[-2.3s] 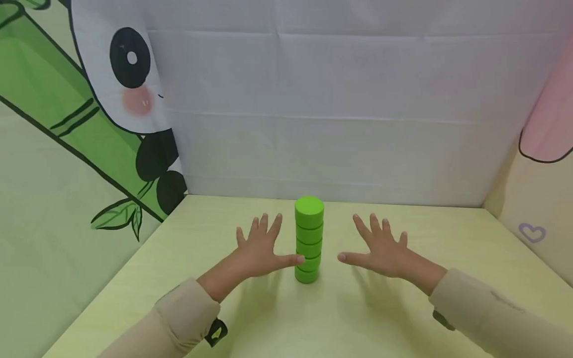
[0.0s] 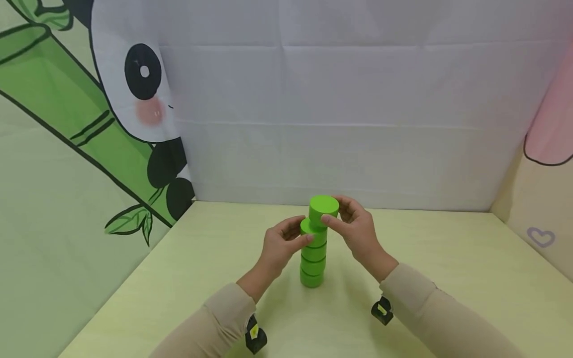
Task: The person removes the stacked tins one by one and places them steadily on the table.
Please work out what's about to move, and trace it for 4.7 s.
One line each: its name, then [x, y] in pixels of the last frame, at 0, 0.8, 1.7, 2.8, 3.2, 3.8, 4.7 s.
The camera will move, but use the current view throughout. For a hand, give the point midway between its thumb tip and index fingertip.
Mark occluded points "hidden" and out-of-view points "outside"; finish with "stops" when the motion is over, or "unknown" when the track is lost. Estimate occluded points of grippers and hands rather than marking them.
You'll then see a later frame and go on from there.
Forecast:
round green tin: [323, 211] [346, 238] [342, 257] [344, 273] [344, 274] [345, 276] [348, 272]
right hand: [318, 208] [340, 236] [335, 255] [336, 268] [337, 269] [337, 272] [340, 249]

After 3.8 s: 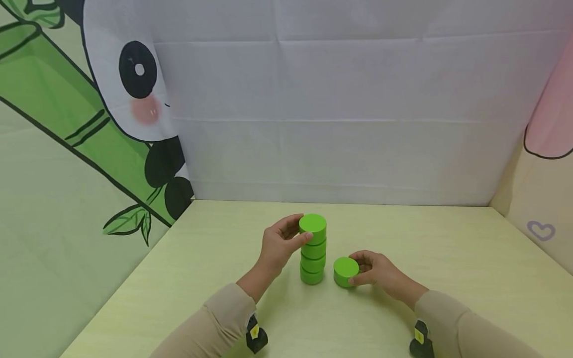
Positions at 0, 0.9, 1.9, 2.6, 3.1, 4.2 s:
round green tin: [313, 229] [313, 229] [316, 225] [316, 225] [317, 220] [358, 225]
left hand: [300, 225] [299, 223] [304, 237] stops
right hand: [339, 268] [340, 244] [311, 222] [309, 223] [311, 219] [351, 227]

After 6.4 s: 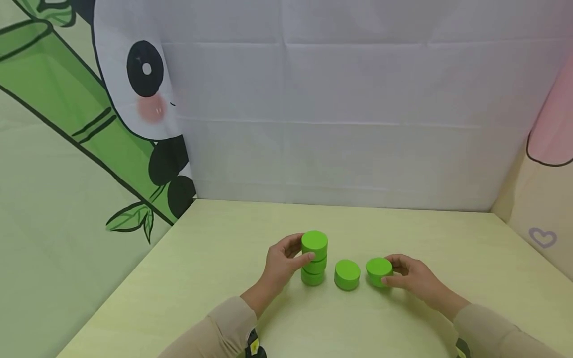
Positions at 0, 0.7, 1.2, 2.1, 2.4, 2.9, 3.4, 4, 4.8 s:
right hand: [372, 269] [373, 273] [376, 274] [379, 276] [376, 258] [340, 241] [318, 245] [310, 243] [309, 244]

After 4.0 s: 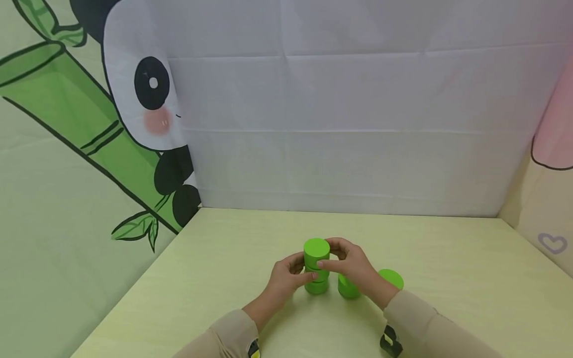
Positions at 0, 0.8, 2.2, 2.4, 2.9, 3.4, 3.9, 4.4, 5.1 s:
round green tin: [317, 253] [316, 253] [388, 257] [397, 259] [410, 265] [418, 268] [421, 275] [419, 280] [419, 283]
right hand: [310, 251] [309, 253] [380, 257] [390, 258] [402, 265] [409, 269] [414, 274] [414, 278] [413, 282]

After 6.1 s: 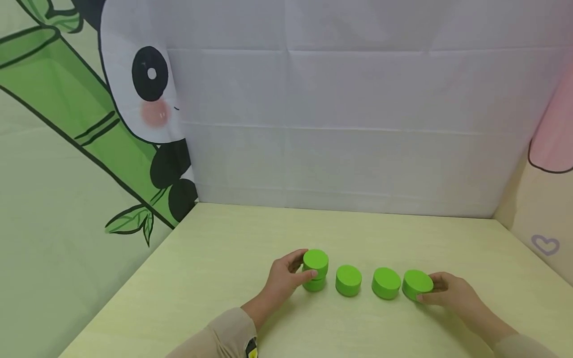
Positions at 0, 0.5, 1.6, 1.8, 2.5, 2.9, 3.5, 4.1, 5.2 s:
round green tin: [315, 264] [315, 264] [315, 264] [315, 264] [313, 265] [314, 264] [315, 265] [331, 262] [409, 268]
left hand: [305, 259] [305, 260] [300, 271] stops
right hand: [412, 286] [411, 287] [324, 257] [316, 257] [306, 261] [306, 260] [307, 260] [323, 258] [402, 265]

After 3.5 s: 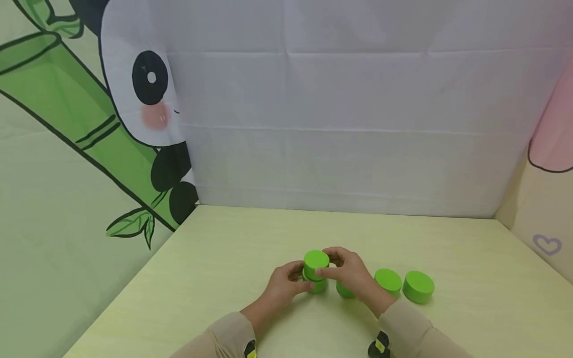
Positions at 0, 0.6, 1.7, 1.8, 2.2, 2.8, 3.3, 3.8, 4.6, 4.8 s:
round green tin: [316, 265] [332, 262] [410, 266] [417, 267] [431, 270] [449, 273] [453, 282] [450, 290] stops
right hand: [308, 261] [324, 258] [403, 263] [408, 264] [425, 266] [444, 269] [448, 277] [445, 282] [444, 286] [443, 287]

